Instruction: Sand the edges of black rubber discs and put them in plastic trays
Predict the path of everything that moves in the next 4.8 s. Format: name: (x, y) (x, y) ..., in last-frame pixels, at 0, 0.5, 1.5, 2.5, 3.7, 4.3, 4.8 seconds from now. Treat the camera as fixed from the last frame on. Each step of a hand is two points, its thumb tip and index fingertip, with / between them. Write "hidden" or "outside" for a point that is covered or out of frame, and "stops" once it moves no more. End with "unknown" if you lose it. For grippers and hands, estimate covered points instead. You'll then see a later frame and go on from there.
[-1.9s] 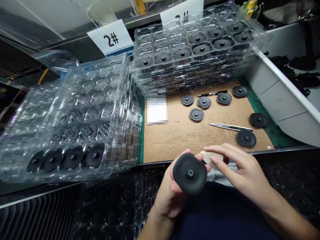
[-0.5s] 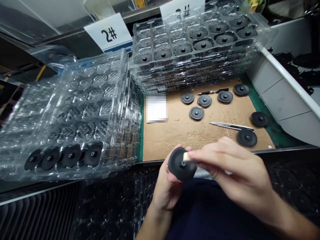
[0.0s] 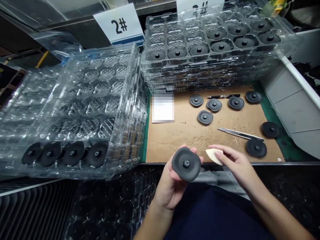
black rubber disc: (186, 164) (182, 156) (173, 141) (198, 164) (190, 182) (188, 161) (188, 152)
cream wedge-shaped sanding pad: (214, 156) (208, 153) (196, 148) (194, 151) hidden (212, 147) (203, 141)
left hand: (177, 174)/(185, 148) (166, 150)/(178, 146) (162, 148)/(171, 130) (194, 175)/(192, 144) (184, 168)/(194, 152) (181, 173)/(185, 145) (194, 167)/(186, 139)
right hand: (217, 153)/(210, 149) (177, 142)/(165, 143) (197, 142)/(193, 142) (212, 153)/(198, 149) (199, 164)/(184, 162) (212, 149)/(204, 143) (198, 168)/(181, 164)

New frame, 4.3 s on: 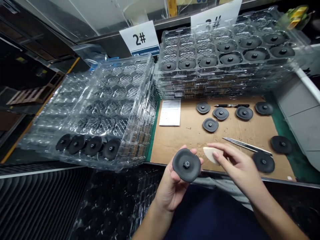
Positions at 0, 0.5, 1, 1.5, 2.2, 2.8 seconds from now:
black rubber disc: (186, 165) (187, 156) (188, 167) (180, 170) (192, 181) (198, 194)
cream wedge-shaped sanding pad: (212, 155) (203, 148) (195, 142) (195, 151) (193, 148) (193, 148)
left hand: (179, 174)/(186, 150) (190, 170)/(187, 144) (177, 173)/(188, 148) (161, 165)/(185, 155) (204, 201)/(173, 153) (210, 221)/(188, 155)
right hand: (212, 156)/(205, 150) (193, 171)/(179, 166) (202, 144)/(191, 140) (201, 154)/(194, 150) (208, 184)/(199, 173) (209, 200)/(211, 192)

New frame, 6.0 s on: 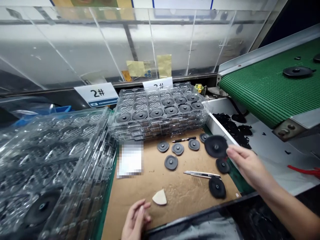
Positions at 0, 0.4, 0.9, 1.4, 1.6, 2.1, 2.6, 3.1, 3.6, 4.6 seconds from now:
cream wedge-shaped sanding pad: (159, 197) (159, 197) (157, 208) (134, 233) outside outside outside outside outside hidden
black rubber disc: (217, 147) (160, 238) outside outside outside outside outside outside outside outside
left hand: (146, 207)/(145, 201) outside/(161, 207) outside/(106, 232) outside/(105, 233) outside outside outside/(138, 233) outside/(139, 235) outside/(141, 235) outside/(147, 228)
right hand: (225, 150)/(222, 155) (167, 233)/outside (155, 207)/(156, 201) outside/(123, 229) outside outside/(166, 237) outside outside outside outside

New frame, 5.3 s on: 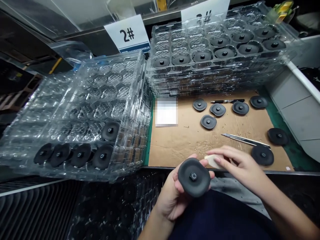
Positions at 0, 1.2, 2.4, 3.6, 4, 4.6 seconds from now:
cream wedge-shaped sanding pad: (214, 161) hidden hidden hidden (181, 193) (216, 180)
black rubber disc: (194, 177) (192, 181) (190, 171) hidden hidden (195, 189)
left hand: (185, 187)/(196, 157) (181, 186)/(191, 161) (182, 187)/(185, 153) unknown
right hand: (215, 157)/(207, 155) (199, 168)/(187, 164) (208, 175)/(195, 170) (208, 182)/(192, 177) (206, 189)/(190, 184) (214, 176)/(206, 169)

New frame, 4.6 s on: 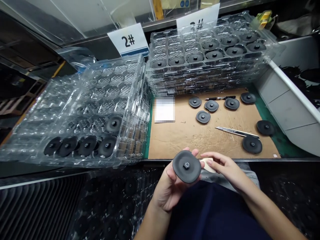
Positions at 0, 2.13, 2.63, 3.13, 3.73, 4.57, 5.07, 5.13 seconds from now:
cream wedge-shaped sanding pad: (208, 165) (191, 157) (184, 151) (191, 144) (197, 137) (178, 150) (212, 148) (212, 154)
black rubber disc: (186, 166) hidden (188, 163) (184, 156) (182, 143) (172, 144) (181, 147) (182, 148)
right hand: (206, 161)/(200, 157) (191, 158)/(183, 161) (187, 154)/(179, 158) (186, 141)/(180, 141) (196, 138)/(190, 133) (174, 144)/(167, 145) (211, 143)/(206, 141) (211, 147)/(205, 146)

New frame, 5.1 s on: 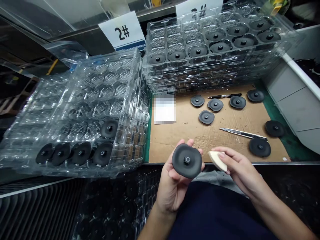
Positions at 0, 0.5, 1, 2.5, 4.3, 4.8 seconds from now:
cream wedge-shaped sanding pad: (218, 161) (206, 164) (186, 171) (199, 170) hidden (217, 148)
black rubber disc: (187, 161) (190, 166) (196, 185) hidden (197, 165) (193, 154)
left hand: (177, 172)/(183, 143) (194, 176)/(190, 150) (201, 186)/(201, 161) unknown
right hand: (218, 154)/(211, 151) (196, 183)/(182, 181) (196, 180)/(183, 174) (206, 173)/(193, 180) (204, 151)/(191, 156) (216, 148)/(211, 144)

